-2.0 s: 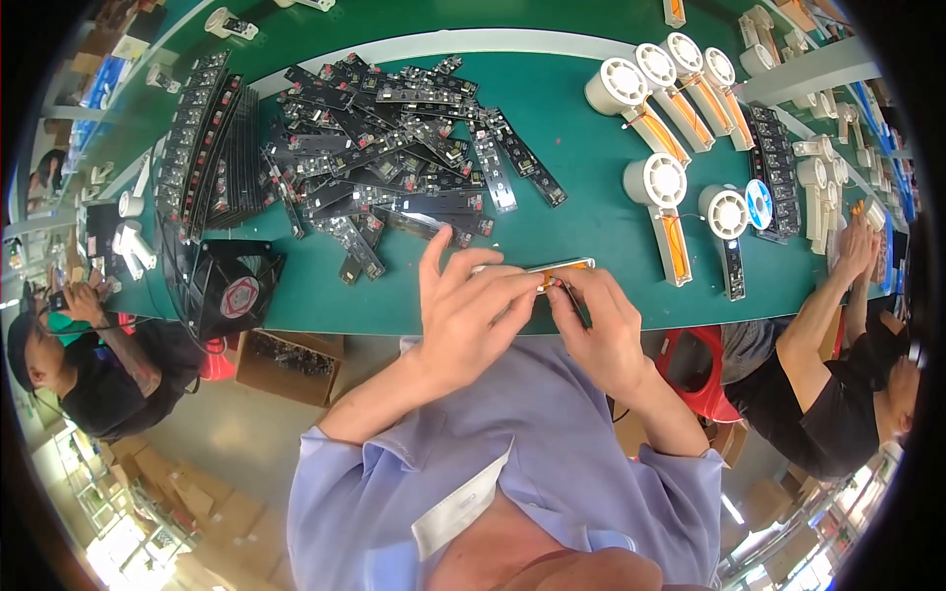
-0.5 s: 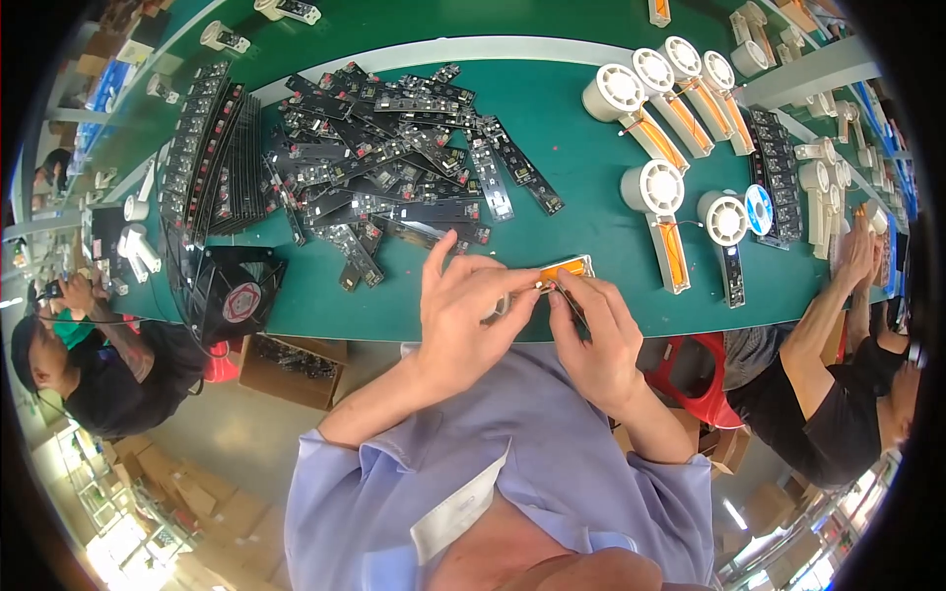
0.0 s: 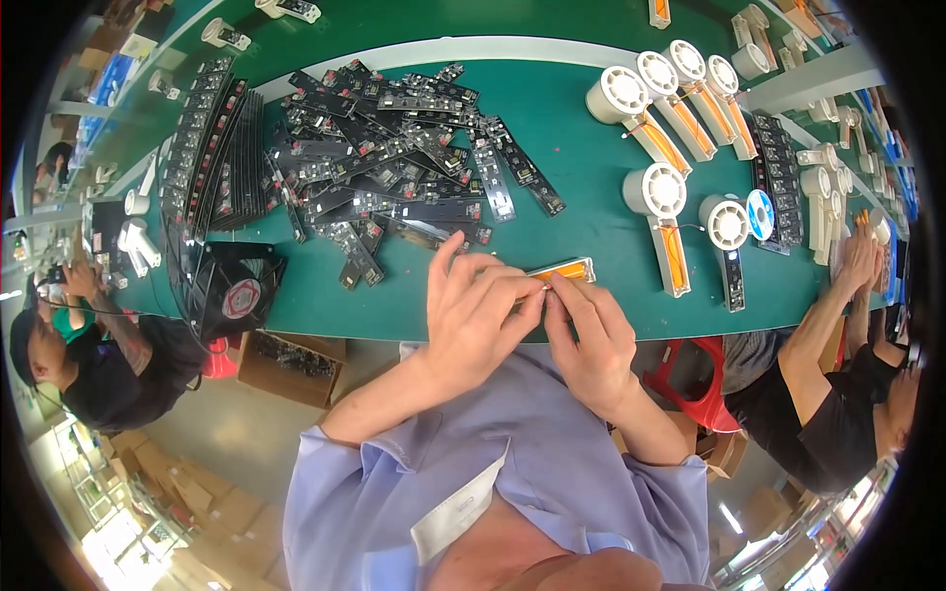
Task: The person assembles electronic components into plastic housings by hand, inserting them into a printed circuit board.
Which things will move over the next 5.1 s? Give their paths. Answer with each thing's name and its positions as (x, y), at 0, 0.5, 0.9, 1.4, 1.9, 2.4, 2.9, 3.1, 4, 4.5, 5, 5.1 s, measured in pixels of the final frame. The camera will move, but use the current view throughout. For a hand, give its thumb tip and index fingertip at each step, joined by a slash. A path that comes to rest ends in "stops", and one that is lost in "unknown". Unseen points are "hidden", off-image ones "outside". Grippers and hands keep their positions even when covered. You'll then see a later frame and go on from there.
white fan housing: (538, 276) (533, 276) (534, 278) (514, 290) (502, 294) (500, 305) (512, 302) (502, 272) outside stops
white fan housing: (659, 10) (659, 10) (659, 10) (659, 10) (659, 10) (659, 10) (659, 10) (659, 10) outside (525, 276) stops
black circuit board: (568, 316) (560, 316) (564, 313) (570, 309) (540, 294) (537, 299) (536, 294) (549, 276) outside stops
black circuit board: hidden hidden hidden hidden hidden hidden hidden hidden hidden hidden (534, 171) (574, 176)
left hand: (532, 294)/(532, 285) (528, 296)/(531, 287) (532, 300)/(535, 292) (513, 308)/(518, 299) (510, 299)/(514, 268) (504, 317)/(515, 270) (508, 310)/(518, 278) (501, 315)/(508, 281) (413, 175)/(421, 139) (450, 148)/(463, 135) (524, 196)/(533, 159) (522, 220)/(524, 174)
right hand: (551, 297)/(555, 273) (550, 299)/(555, 274) (556, 298)/(552, 277) (555, 310)/(557, 285) (546, 310)/(541, 287) (550, 318)/(530, 297) (546, 312)/(540, 275) (563, 290)/(565, 254) outside (570, 287)/(550, 248) (548, 198)/(550, 162) (592, 187)/(589, 168)

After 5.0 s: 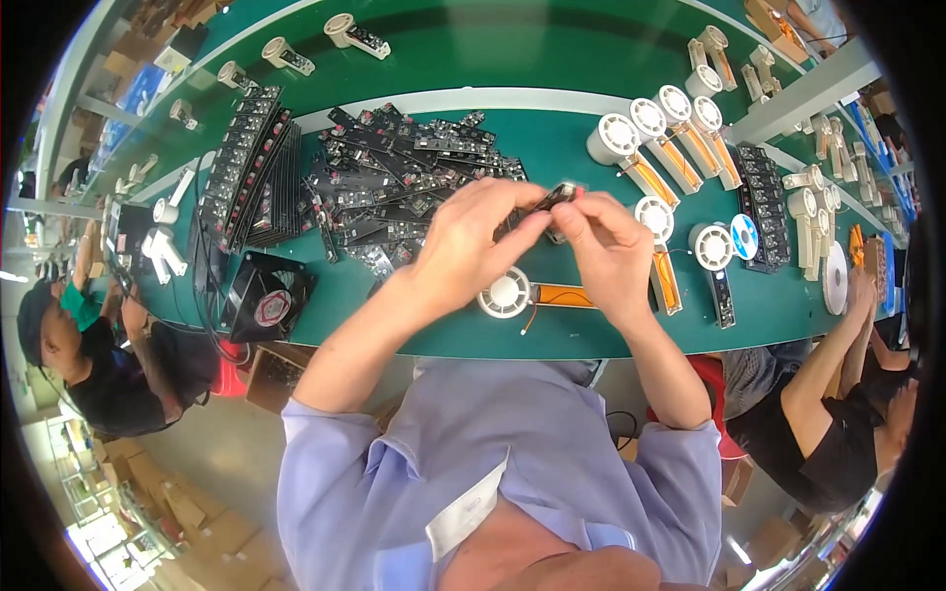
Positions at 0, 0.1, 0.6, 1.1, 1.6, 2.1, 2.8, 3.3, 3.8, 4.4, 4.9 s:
white fan housing: (534, 294) (534, 294) (530, 296) (539, 290) (548, 290) (545, 290) (541, 295) (554, 285) (546, 285) (545, 284) (537, 295)
black circuit board: (541, 205) (574, 208) (601, 273) (585, 310) (584, 314) (579, 323) (572, 334) (584, 300) hidden hidden (574, 298)
left hand: (533, 226)/(541, 194) (531, 246)/(533, 207) (518, 334)/(530, 328) (544, 313)/(550, 301) (548, 307)/(552, 300) (552, 312)/(552, 299) (519, 318)/(525, 302) (544, 304)/(548, 291) (546, 305)/(548, 298) (545, 302)/(550, 293) (535, 300)/(535, 292)
right hand: (553, 228)/(555, 198) (589, 218)/(587, 202) (595, 279)/(589, 260) (568, 318)/(570, 286) (569, 315)/(574, 293) (568, 314)/(573, 294) (560, 342)/(568, 318) (565, 307)/(571, 285) (564, 310)/(570, 282) (567, 302)/(566, 281) (561, 312)/(557, 286)

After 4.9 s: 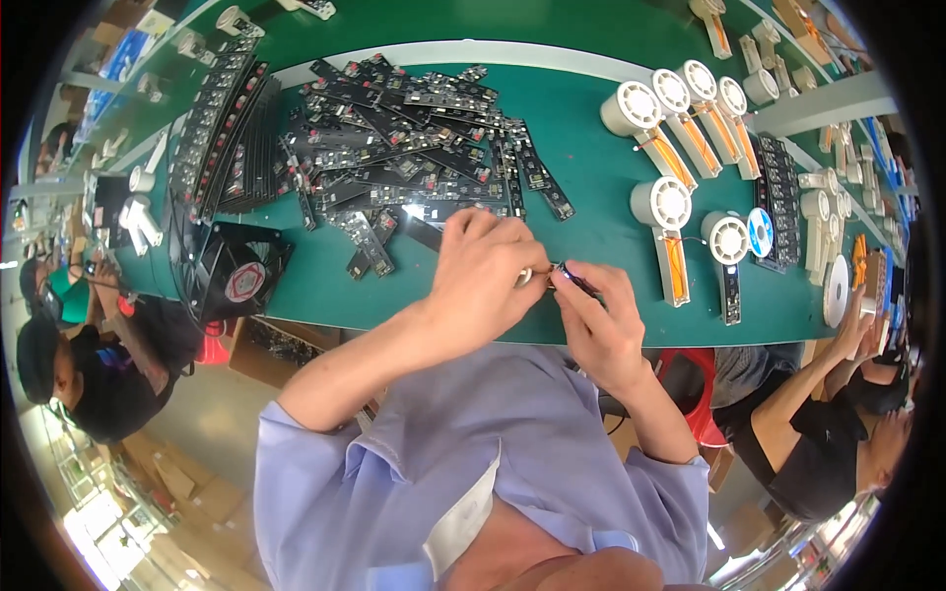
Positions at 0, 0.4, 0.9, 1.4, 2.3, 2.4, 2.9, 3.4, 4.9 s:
white fan housing: (538, 276) (531, 277) (541, 274) (536, 279) outside outside outside stops
white fan housing: (712, 24) (712, 24) (712, 24) (712, 24) (712, 24) (712, 24) (695, 11) (575, 249) (557, 287)
black circuit board: (581, 285) (549, 279) (556, 272) (552, 277) outside outside outside stops
left hand: (533, 278)/(534, 270) (527, 290)/(533, 256) (523, 289)/(533, 265) (519, 290)/(526, 268) (532, 285)/(538, 263) (531, 296)/(539, 276) (512, 282)/(527, 257) (478, 222)/(486, 200) (549, 312)/(568, 304)
right hand: (561, 293)/(560, 267) (556, 307)/(552, 281) (558, 294)/(562, 262) (559, 305)/(557, 272) outside outside (681, 23)/(701, 25) (592, 275)/(588, 249) (611, 302)/(626, 265)

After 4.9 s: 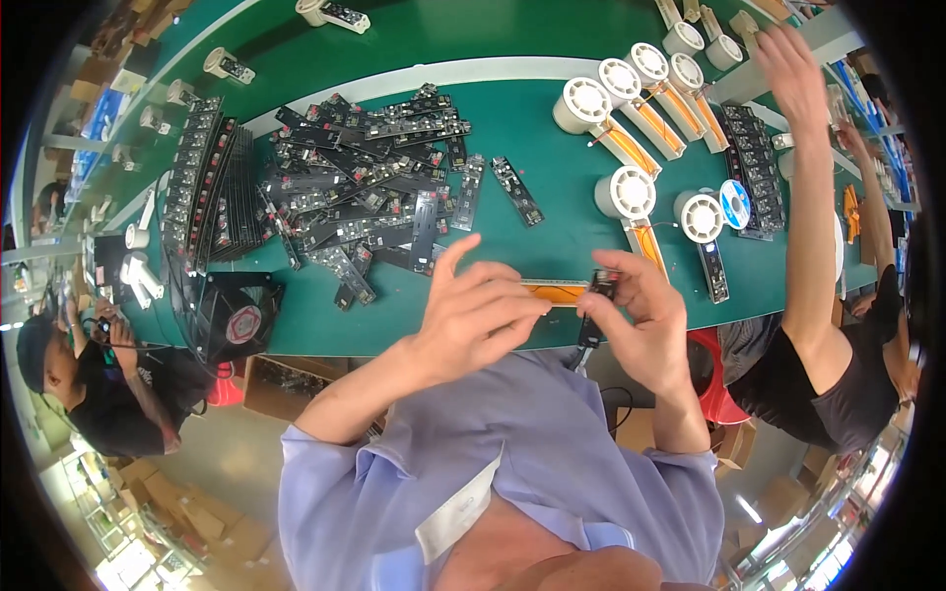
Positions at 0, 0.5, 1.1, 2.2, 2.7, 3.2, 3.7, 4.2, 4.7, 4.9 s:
black circuit board: (596, 309) (576, 314) (574, 315) (575, 311) (553, 322) (532, 309) (567, 311) stops
left hand: (526, 317)/(541, 308) (532, 299)/(535, 294) (536, 300)/(535, 294) (501, 311)/(517, 283) (487, 319)/(505, 292) (493, 316)/(500, 306) (521, 312)/(524, 302) (523, 296)/(528, 283) (514, 299)/(530, 279) (522, 288)/(527, 276)
right hand: (584, 299)/(593, 261) (559, 308)/(564, 286) (559, 306)/(563, 284) (557, 302)/(563, 285) (534, 311)/(539, 283) (526, 308)/(523, 289) (548, 311)/(561, 291) (549, 302)/(552, 276) stops

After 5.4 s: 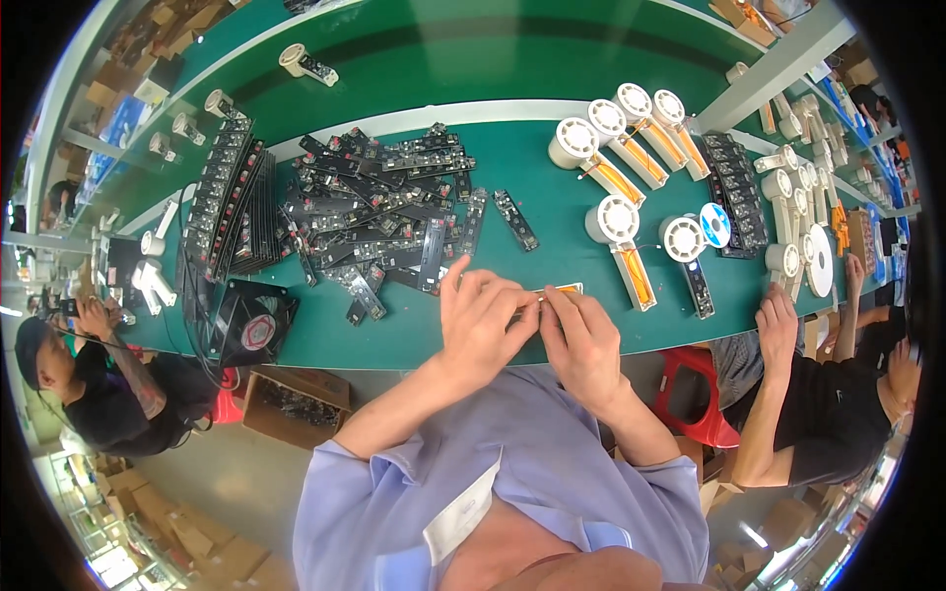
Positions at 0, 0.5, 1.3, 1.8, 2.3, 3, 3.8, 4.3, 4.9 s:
white fan housing: (532, 295) (531, 296) (519, 302) (513, 306) (513, 307) (353, 52) (303, 66) stops
white fan housing: (622, 245) (622, 245) (622, 245) (622, 245) (622, 245) (622, 245) (624, 250) (499, 305) (502, 301)
black circuit board: (556, 319) (555, 316) (555, 312) (534, 304) (528, 304) (360, 53) (316, 71) stops
black circuit board: (516, 220) (516, 220) (516, 220) (516, 220) (516, 220) (516, 220) (516, 220) (490, 229) (541, 300)
left hand: (531, 304)/(528, 301) (530, 303)/(528, 300) (518, 310)/(519, 304) (511, 320)/(512, 281) (512, 321)/(518, 298) (498, 318)/(502, 295) (502, 269)/(515, 242) (480, 228)/(481, 217) (496, 324)/(504, 316)
right hand: (546, 309)/(548, 288) (548, 309)/(549, 289) (553, 319)/(547, 290) (541, 321)/(536, 296) (536, 319)/(530, 290) (358, 69)/(371, 67) (620, 287)/(640, 240) (513, 328)/(503, 281) (539, 303)/(535, 287)

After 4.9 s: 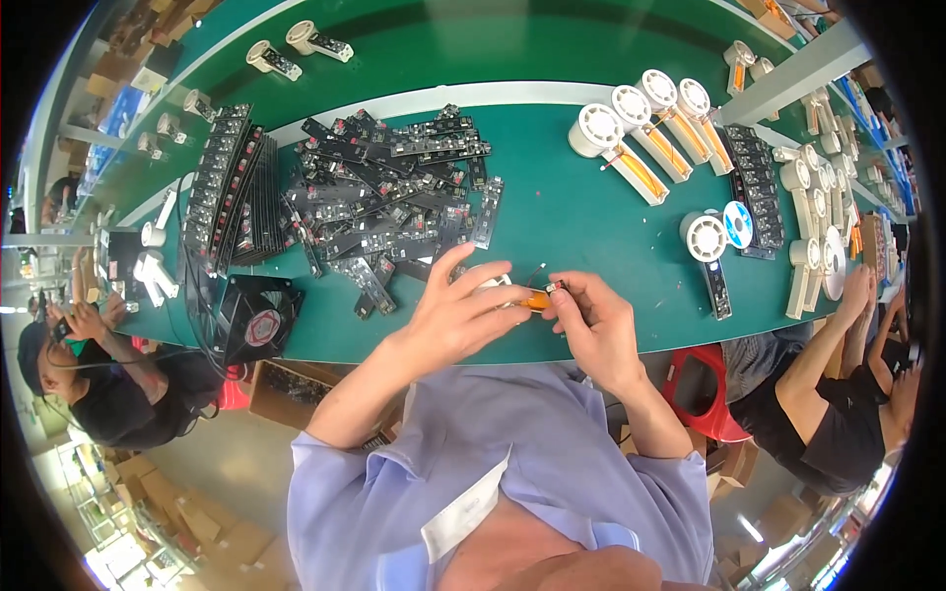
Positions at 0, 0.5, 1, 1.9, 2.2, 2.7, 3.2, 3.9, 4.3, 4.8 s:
white fan housing: (517, 294) (531, 287) (537, 297) (534, 290) (534, 294) (524, 293) (522, 296) (533, 293) stops
black circuit board: (559, 295) (573, 298) (185, 10) hidden hidden hidden hidden hidden hidden hidden
black circuit board: hidden hidden hidden hidden hidden (542, 194) (570, 224) (578, 312) (576, 314) (567, 314)
left hand: (510, 318)/(519, 310) (529, 291)/(534, 281) (544, 291)/(548, 284) (546, 324)/(555, 309) (543, 326)/(556, 315) (534, 316)/(544, 306) (527, 306)/(530, 301) (533, 296)/(538, 288) (528, 294)/(538, 290) (536, 299)/(540, 294)

